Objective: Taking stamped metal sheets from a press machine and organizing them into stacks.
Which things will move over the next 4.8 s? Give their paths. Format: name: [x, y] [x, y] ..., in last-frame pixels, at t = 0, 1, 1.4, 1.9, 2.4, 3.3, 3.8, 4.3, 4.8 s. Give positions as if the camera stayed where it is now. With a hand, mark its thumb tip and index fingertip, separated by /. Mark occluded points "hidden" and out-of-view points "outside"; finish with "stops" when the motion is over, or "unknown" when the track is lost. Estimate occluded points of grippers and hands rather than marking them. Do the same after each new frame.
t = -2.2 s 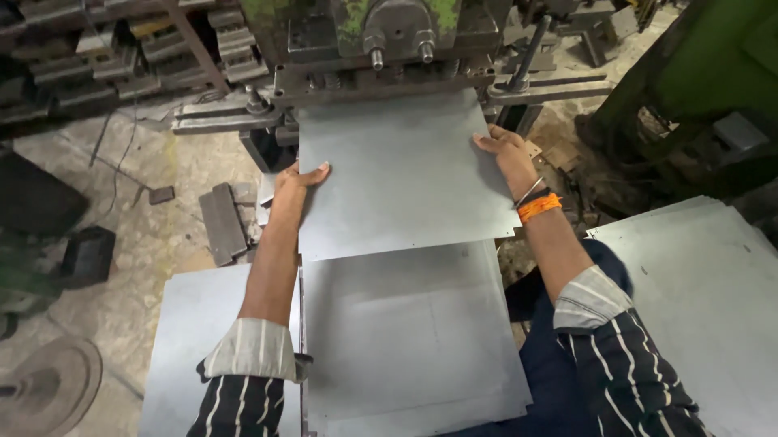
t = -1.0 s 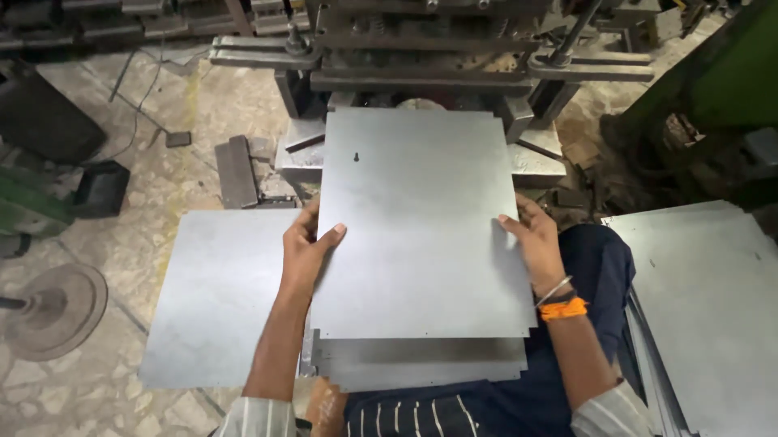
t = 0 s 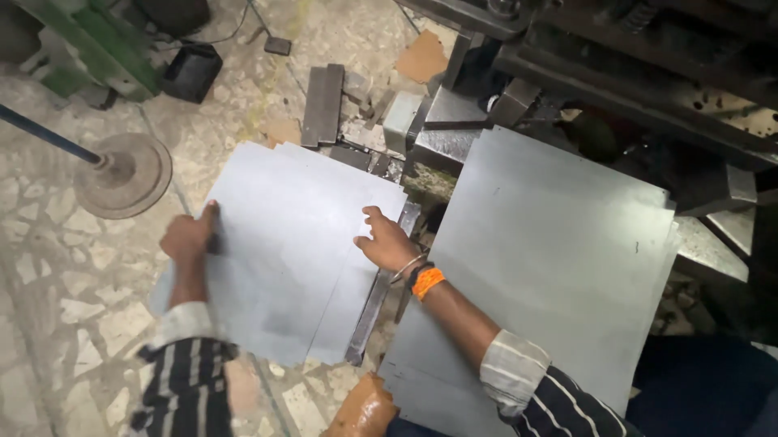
grey metal sheet: [289, 252] [637, 257] [654, 190] [675, 198] [674, 211] [618, 317] [601, 322] stops
grey metal sheet: hidden [359, 272] [359, 272] [359, 272] [359, 272] [359, 272] [359, 272] [307, 261] [327, 256]
left hand: [214, 203]/[194, 227] [570, 248]/[558, 200] [584, 145]/[572, 125] [593, 147]/[576, 120] [579, 146]/[563, 116] [508, 278]/[478, 223] [341, 207]/[295, 190] [242, 207]/[223, 227] [225, 178]/[214, 195]
right hand: [359, 242]/[365, 212] [754, 287]/[766, 262] [768, 187]/[766, 175] outside [777, 190]/outside [642, 308]/[715, 268] [364, 246]/[376, 217] [366, 245]/[395, 231] [406, 254]/[432, 221]

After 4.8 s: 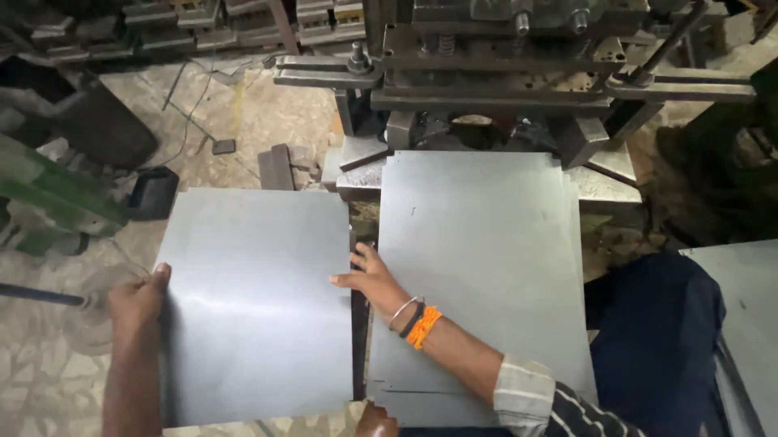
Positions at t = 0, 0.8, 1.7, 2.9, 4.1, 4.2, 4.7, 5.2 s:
grey metal sheet: [258, 303] [498, 206] [490, 155] [479, 171] [494, 263] stops
grey metal sheet: hidden [267, 307] [267, 307] [267, 307] [267, 307] [267, 307] [217, 308] [308, 238]
left hand: [162, 272]/[158, 291] [420, 219]/[407, 183] [434, 130]/[421, 117] [427, 131]/[418, 122] [270, 256]/[241, 255] [234, 279]/[185, 283] [144, 291]/[144, 306] [186, 252]/[196, 249]
right hand: [337, 281]/[360, 246] [581, 195]/[589, 171] [605, 128]/[594, 111] [583, 116]/[589, 111] [308, 293]/[302, 268] [301, 297]/[295, 275] [303, 288]/[311, 271] [400, 247]/[406, 230]

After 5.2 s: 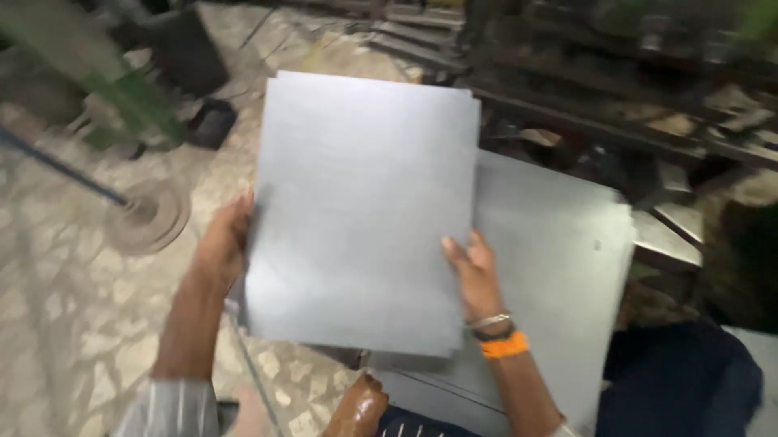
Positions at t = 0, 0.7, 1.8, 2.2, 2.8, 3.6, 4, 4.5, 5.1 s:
grey metal sheet: [362, 212] [572, 213] [582, 192] [573, 199] [532, 294] [534, 307] [534, 307] [534, 297] hidden
stack of stamped metal sheets: [535, 297] [535, 297] [535, 297] [535, 297] [535, 297] [535, 297] [535, 297] [479, 277] [476, 279]
left hand: [244, 196]/[252, 195] [491, 192]/[480, 156] [513, 155]/[499, 138] [517, 155]/[499, 139] [474, 279]/[446, 250] [583, 217]/[570, 185] [580, 222]/[569, 186] [570, 236]/[558, 193] [494, 247]/[460, 212]
right hand: [455, 246]/[464, 230] [675, 235]/[670, 218] [688, 192]/[689, 181] [677, 188]/[680, 177] [602, 317]/[654, 308] [560, 424]/[570, 399] [600, 412]/[597, 399] [614, 346]/[651, 328] [609, 264]/[624, 256]

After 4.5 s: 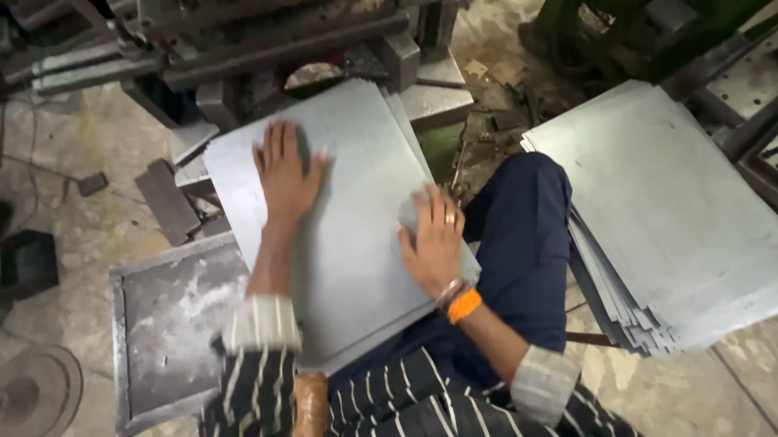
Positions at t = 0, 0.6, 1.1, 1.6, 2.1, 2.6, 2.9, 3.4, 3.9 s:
stack of stamped metal sheets: [340, 228] [339, 222] [346, 233] [332, 232] [388, 213] [675, 201] [651, 206] [650, 214] [662, 213]
left hand: [326, 156]/[292, 125] [280, 204]/[237, 191] [267, 208]/[247, 210] [237, 226]/[246, 231] [277, 219]/[276, 225] [578, 174]/[550, 166] [588, 216]/[549, 183] [608, 266]/[614, 227] [631, 268]/[649, 228]
right hand: [400, 226]/[415, 193] [376, 159]/[397, 143] [404, 151]/[412, 152] [391, 159]/[393, 158] [492, 179]/[489, 183] outside [722, 162]/[764, 150] [720, 152]/[725, 177] [718, 153]/[726, 179]

